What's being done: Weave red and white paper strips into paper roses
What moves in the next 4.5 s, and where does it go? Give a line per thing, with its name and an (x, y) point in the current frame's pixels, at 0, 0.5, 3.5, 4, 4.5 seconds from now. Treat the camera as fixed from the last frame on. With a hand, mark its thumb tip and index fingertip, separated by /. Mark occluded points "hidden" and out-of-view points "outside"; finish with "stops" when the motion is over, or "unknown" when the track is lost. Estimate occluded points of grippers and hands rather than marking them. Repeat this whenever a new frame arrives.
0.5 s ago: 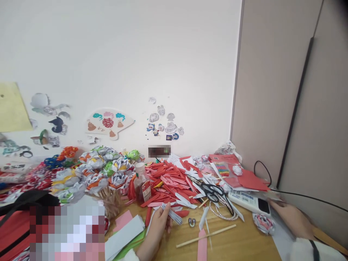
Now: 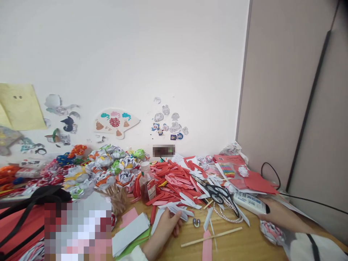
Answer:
white remote control: (251, 203) (245, 191) (32, 238) stops
bunch of folded white paper strips: (178, 211) (177, 219) (177, 219) (173, 218) (176, 216)
left hand: (184, 209)/(181, 214) (182, 212)/(177, 192) unknown
right hand: (261, 214)/(252, 199) (253, 197)/(249, 183) (180, 219)/(177, 223) (180, 227)/(177, 226) (180, 220)/(178, 222)

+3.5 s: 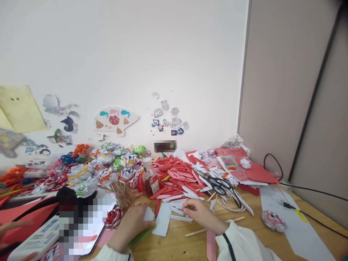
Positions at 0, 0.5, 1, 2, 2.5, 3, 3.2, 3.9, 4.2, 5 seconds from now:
single folded white paper strip: hidden hidden hidden hidden hidden hidden (181, 203) (172, 200) (174, 199) (172, 203)
right hand: (183, 211)/(181, 215) (184, 218)/(181, 217) (184, 212)/(182, 214) (183, 211)/(182, 212) unknown

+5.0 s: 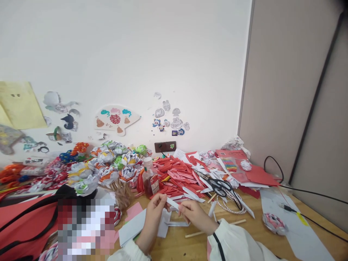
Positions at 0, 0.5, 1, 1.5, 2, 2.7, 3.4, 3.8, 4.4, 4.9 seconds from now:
single folded white paper strip: (173, 204) (173, 200) (195, 191) hidden hidden hidden hidden hidden hidden hidden
left hand: (168, 195)/(168, 203) (165, 192)/(168, 201) (179, 226)/(176, 221) unknown
right hand: (178, 204)/(180, 217) (181, 200)/(186, 213) (201, 189)/(199, 194) (181, 220)/(181, 217) (184, 210)/(183, 213) (189, 203)/(188, 201) (189, 204)/(188, 204) (189, 204)/(188, 204) (186, 207)/(186, 208) (189, 207)/(187, 209)

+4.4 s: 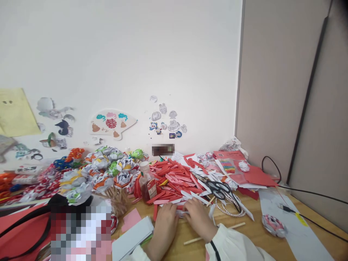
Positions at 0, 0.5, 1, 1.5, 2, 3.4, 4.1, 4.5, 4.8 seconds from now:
red and white paper rose: (113, 223) (112, 221) (111, 218) (176, 203) (178, 207) stops
left hand: (174, 212)/(178, 209) (130, 213)/(128, 211) (116, 221)/(115, 212) (172, 211)/(177, 191) (179, 215)/(178, 197) stops
right hand: (185, 212)/(185, 213) (188, 212)/(186, 214) (188, 211)/(185, 214) (183, 199)/(182, 199) (185, 200)/(182, 200) (186, 202)/(183, 205) (186, 202)/(184, 204) (187, 201)/(183, 199) (187, 203)/(182, 205)

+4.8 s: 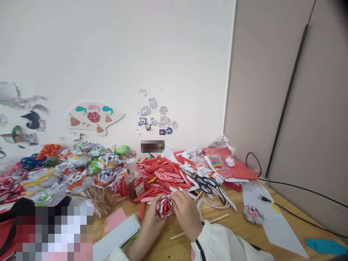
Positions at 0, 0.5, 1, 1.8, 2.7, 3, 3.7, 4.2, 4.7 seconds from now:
left hand: (165, 213)/(165, 197) (165, 212)/(164, 195) (164, 208)/(161, 191) (162, 213)/(167, 195) (159, 215)/(168, 197) (159, 215)/(169, 198) (161, 211)/(165, 195) stops
right hand: (174, 200)/(169, 202) (174, 196)/(169, 196) (171, 196)/(170, 195) (173, 200)/(170, 201) (174, 201)/(170, 204) (173, 200)/(171, 203) stops

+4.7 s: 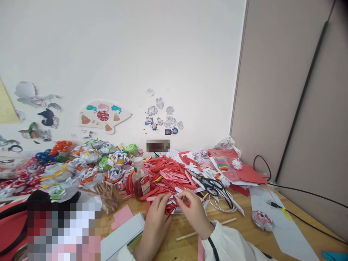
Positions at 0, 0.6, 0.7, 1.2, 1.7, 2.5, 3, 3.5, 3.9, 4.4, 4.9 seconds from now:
left hand: (166, 211)/(172, 195) (164, 214)/(173, 196) (165, 214)/(173, 196) (167, 208)/(166, 193) (168, 206)/(160, 188) (165, 211)/(167, 193) (165, 210)/(167, 193) (165, 208)/(165, 192) (166, 207)/(163, 191) (165, 211)/(169, 193) (164, 210)/(168, 193)
right hand: (179, 199)/(178, 201) (180, 200)/(176, 203) (180, 200)/(176, 204) (177, 197)/(178, 199) (173, 202)/(172, 208) (180, 203)/(177, 204) (178, 201)/(175, 203) (178, 202)/(175, 204) (178, 203)/(175, 205) (179, 200)/(176, 200) (178, 201)/(177, 202)

